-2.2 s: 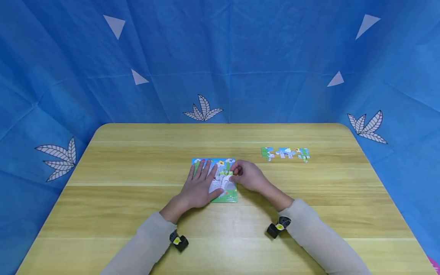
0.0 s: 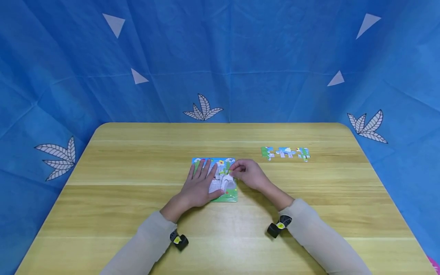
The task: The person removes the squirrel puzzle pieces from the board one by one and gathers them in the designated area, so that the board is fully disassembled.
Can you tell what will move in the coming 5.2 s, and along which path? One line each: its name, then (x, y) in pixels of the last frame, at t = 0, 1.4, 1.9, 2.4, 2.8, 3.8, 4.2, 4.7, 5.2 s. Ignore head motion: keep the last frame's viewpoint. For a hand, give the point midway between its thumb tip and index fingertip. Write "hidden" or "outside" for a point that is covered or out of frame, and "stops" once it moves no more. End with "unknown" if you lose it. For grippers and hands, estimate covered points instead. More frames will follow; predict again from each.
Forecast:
puzzle piece with white squirrel tail: (225, 176) (266, 167) (291, 168) (306, 169) stops
right hand: (232, 172) (271, 160) (296, 162) (310, 162) (311, 161) (312, 162) (312, 162) (295, 159) (264, 162)

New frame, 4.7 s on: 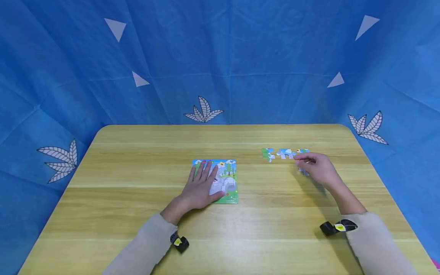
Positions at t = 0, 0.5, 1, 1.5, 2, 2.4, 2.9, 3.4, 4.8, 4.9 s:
right hand: (295, 160) (265, 163) (236, 169) (223, 175) stops

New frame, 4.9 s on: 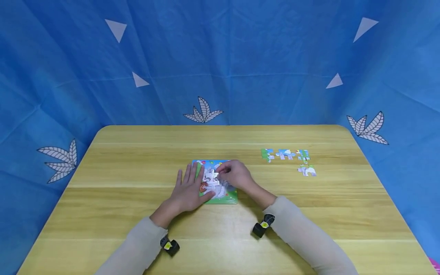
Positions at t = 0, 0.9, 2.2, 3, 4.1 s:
puzzle piece with squirrel face: (212, 177) (213, 176) (255, 169) (286, 170) (289, 171)
right hand: (219, 175) (220, 172) (260, 164) (290, 164) (294, 162)

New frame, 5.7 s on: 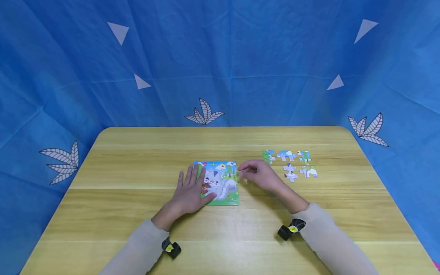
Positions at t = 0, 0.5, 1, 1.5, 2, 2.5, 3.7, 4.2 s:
right hand: (241, 172) (225, 178) (216, 179) stops

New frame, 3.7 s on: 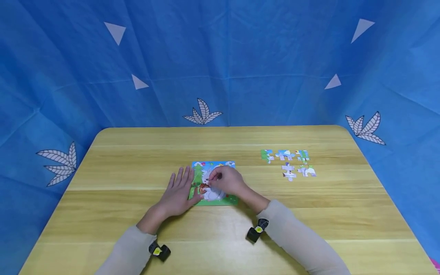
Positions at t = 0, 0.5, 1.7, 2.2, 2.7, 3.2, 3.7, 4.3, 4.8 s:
green puzzle piece with acorn top: (200, 180) (201, 178) (228, 172) (253, 169) (267, 170) stops
right hand: (211, 183) (212, 180) (237, 170) (262, 166) (275, 168) (278, 168) (279, 167) (271, 168) (244, 179)

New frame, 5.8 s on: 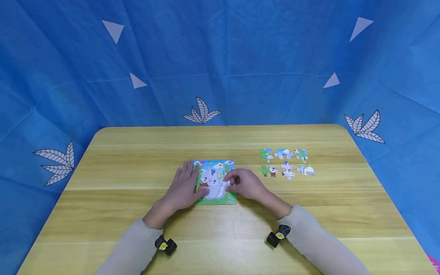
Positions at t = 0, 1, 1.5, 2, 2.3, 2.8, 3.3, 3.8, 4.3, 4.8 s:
green and white corner puzzle piece: (228, 195) (228, 195) (228, 194) (227, 193) (226, 193) (226, 191) (228, 188) (237, 188) (262, 186) (293, 187)
right hand: (226, 185) (227, 186) (227, 186) (227, 186) (227, 185) (228, 185) (230, 180) (238, 179) (261, 177) (292, 178)

